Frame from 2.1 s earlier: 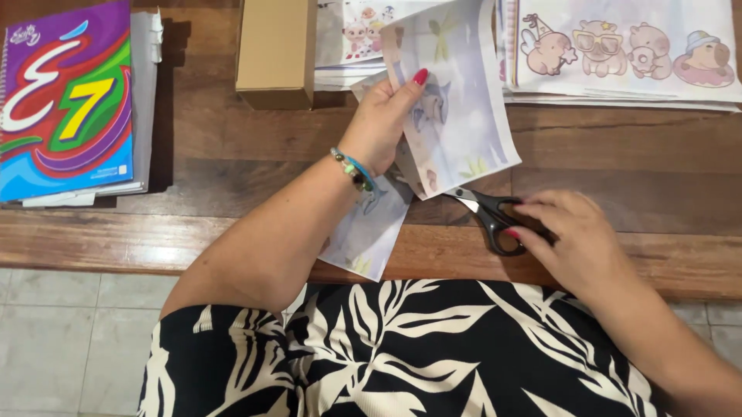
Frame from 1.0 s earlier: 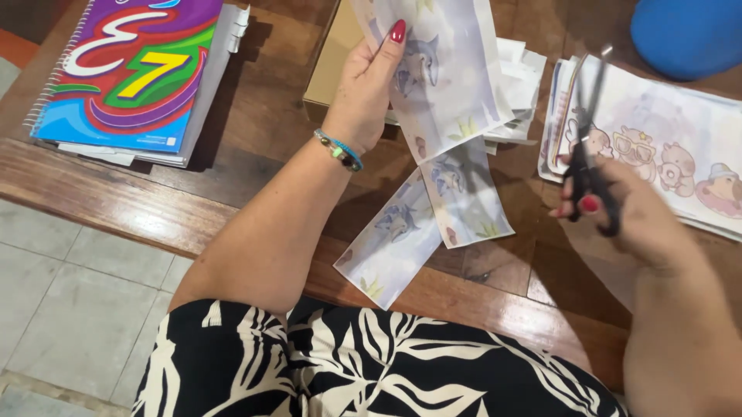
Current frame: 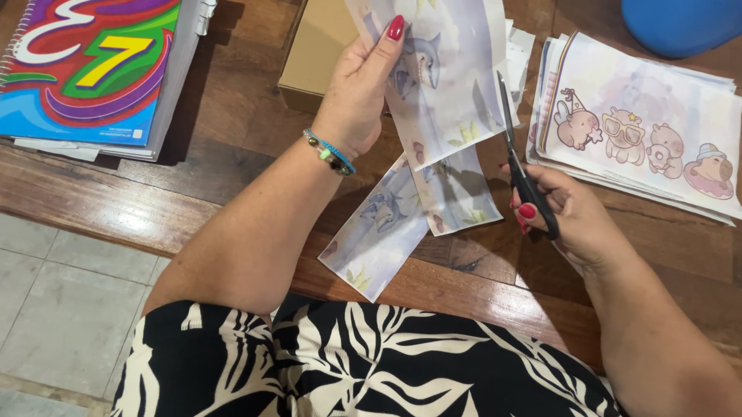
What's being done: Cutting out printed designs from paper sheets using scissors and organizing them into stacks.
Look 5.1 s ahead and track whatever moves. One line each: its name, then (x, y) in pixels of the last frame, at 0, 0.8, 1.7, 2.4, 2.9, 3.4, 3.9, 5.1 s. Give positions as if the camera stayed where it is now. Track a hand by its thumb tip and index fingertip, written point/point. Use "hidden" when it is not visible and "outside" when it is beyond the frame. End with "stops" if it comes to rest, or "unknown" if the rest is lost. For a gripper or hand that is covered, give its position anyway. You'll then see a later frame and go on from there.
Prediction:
black-handled scissors: (516, 168) (520, 162) (521, 165) (530, 160) (529, 159) (534, 155) (544, 149) (559, 140)
shark print paper: (438, 67) (439, 63) (440, 60) (458, 78) (460, 77) (474, 94) (485, 104) (494, 142)
left hand: (397, 27)/(421, 33) (399, 26)/(430, 32) (404, 32)/(432, 34) (431, 56)/(459, 63) (429, 56)/(456, 60) (446, 72)/(467, 71) (458, 87)/(478, 81) (472, 111)/(490, 117)
right hand: (512, 209)/(506, 169) (515, 209)/(516, 165) (515, 212)/(515, 170) (519, 201)/(522, 164) (517, 200)/(521, 162) (518, 199)/(525, 159) (520, 192)/(528, 151) (523, 187)/(537, 142)

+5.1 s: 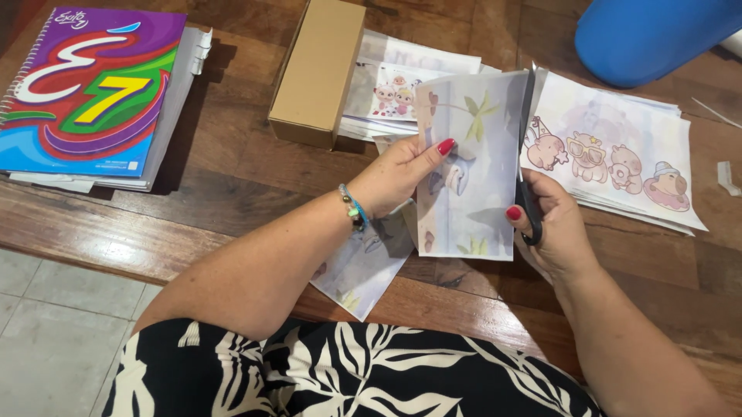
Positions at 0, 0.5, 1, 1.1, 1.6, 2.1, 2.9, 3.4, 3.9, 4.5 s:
black-handled scissors: (523, 162) (524, 159) (523, 158) (522, 158) (581, 217) (613, 253) stops
shark print paper: (470, 166) (473, 166) (471, 164) (471, 164) (438, 121) (418, 106) (428, 114) (418, 114) (446, 134) (528, 168)
shark print paper: (400, 145) (400, 145) (400, 145) (400, 145) (400, 145) (400, 145) (400, 145) (400, 145) (400, 145) (441, 202)
white paper trimming strip: (536, 262) (536, 262) (536, 262) (536, 262) (536, 262) (536, 262) (686, 82) hidden hidden hidden
left hand: (448, 139)/(465, 144) (453, 145)/(468, 157) (454, 149)/(469, 158) (453, 149)/(468, 160) (416, 108)/(433, 127) (397, 88)/(409, 90) (411, 91)/(417, 89) (404, 89)/(413, 82) (421, 118)/(437, 131) (432, 155)/(435, 161)
right hand: (499, 205)/(509, 165) (502, 203)/(513, 166) (492, 201)/(507, 165) (490, 199)/(505, 162) (594, 258)/(592, 222) (546, 206)/(554, 175) (649, 92)/(662, 96) outside (514, 196)/(525, 137) (583, 183)/(600, 159)

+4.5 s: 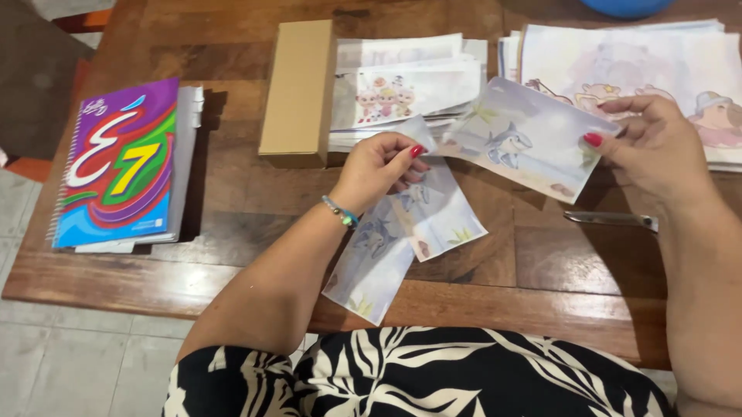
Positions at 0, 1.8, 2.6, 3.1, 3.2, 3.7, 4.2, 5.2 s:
shark print paper: (431, 197) (560, 159) hidden hidden hidden hidden hidden hidden
shark print paper: (373, 255) (386, 249) (558, 164) (572, 143) (566, 148) (552, 162) (547, 159) (479, 159)
left hand: (416, 151)/(422, 156) (413, 201)/(411, 186) (485, 143)/(471, 140) (488, 161)/(471, 146) (488, 169)/(474, 147) (499, 173)/(464, 142) (485, 163)/(483, 133) (421, 170)/(419, 160)
right hand: (591, 143)/(607, 112) (609, 129)/(625, 111) (633, 162)/(637, 109) (623, 144)/(650, 117) (617, 145)/(640, 126) (604, 150)/(623, 141) (594, 156)/(626, 111) (508, 165)/(522, 149)

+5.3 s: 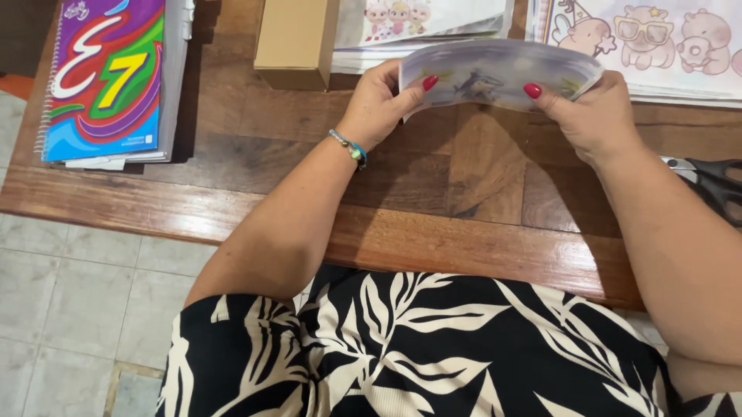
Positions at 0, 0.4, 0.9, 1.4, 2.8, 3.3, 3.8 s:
shark print paper: (496, 75) (500, 89) (501, 87) (496, 94) (485, 86) (488, 91) (489, 92)
left hand: (433, 81)/(432, 77) (435, 89)/(417, 102) (441, 93)/(428, 104) (429, 75)/(409, 95) (411, 63)/(392, 92) (412, 59)/(383, 92) (412, 61)/(385, 93)
right hand: (529, 87)/(552, 75) (537, 99)/(564, 89) (535, 99)/(546, 89) (540, 102)/(547, 88) (550, 109)/(554, 96) stops

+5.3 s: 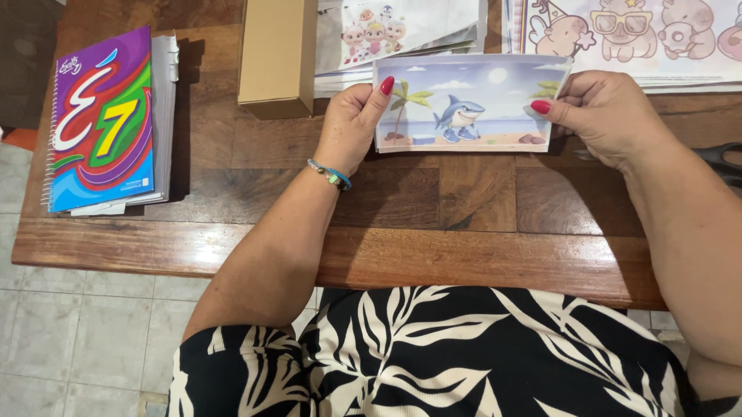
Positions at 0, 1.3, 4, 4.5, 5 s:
shark print paper: (467, 104) (468, 104) hidden hidden (334, 189)
colorful spiral notebook: (102, 123) (102, 123) (40, 140) (40, 126) (22, 127)
left hand: (391, 83)/(359, 116) (392, 84)/(373, 105) (138, 158)/(146, 150) (162, 155)/(130, 140) (95, 148)/(108, 125)

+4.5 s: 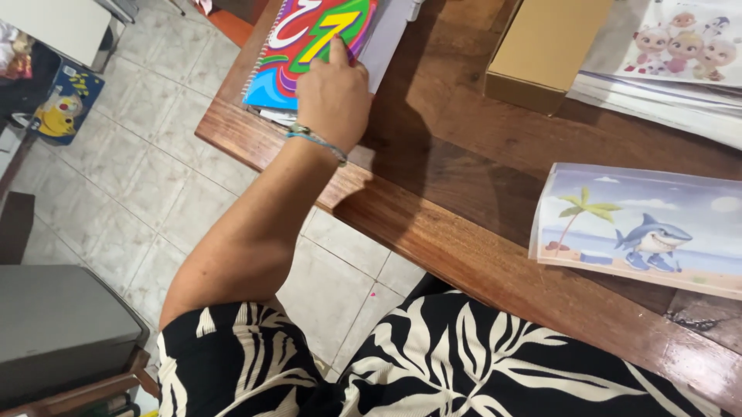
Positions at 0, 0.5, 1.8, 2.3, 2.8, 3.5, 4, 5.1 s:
shark print paper: hidden (542, 214) (371, 57) (371, 60) (372, 62) hidden hidden hidden
colorful spiral notebook: (311, 35) (304, 32) (252, 35) (245, 43) outside (285, 3) (312, 19) (339, 32)
left hand: (374, 99)/(354, 73) (331, 72)/(348, 53) (258, 17)/(277, 5) (244, 23)/(264, 4) (259, 25)/(270, 3) (300, 48)/(306, 29) (340, 86)/(346, 28) (314, 132)/(297, 100)

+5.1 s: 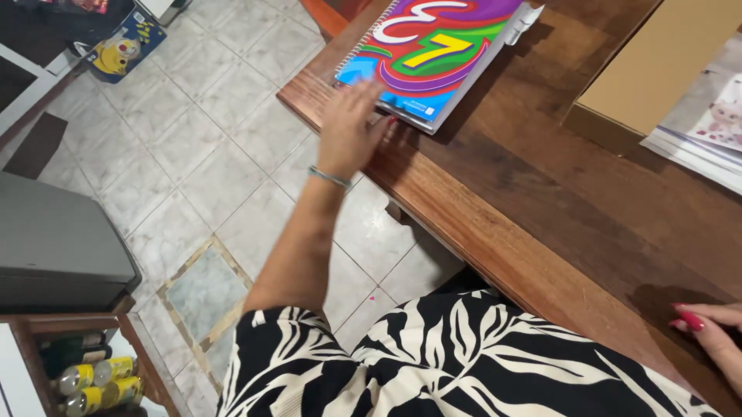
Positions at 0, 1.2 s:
left hand: (388, 118)/(386, 85) (469, 80)/(474, 38)

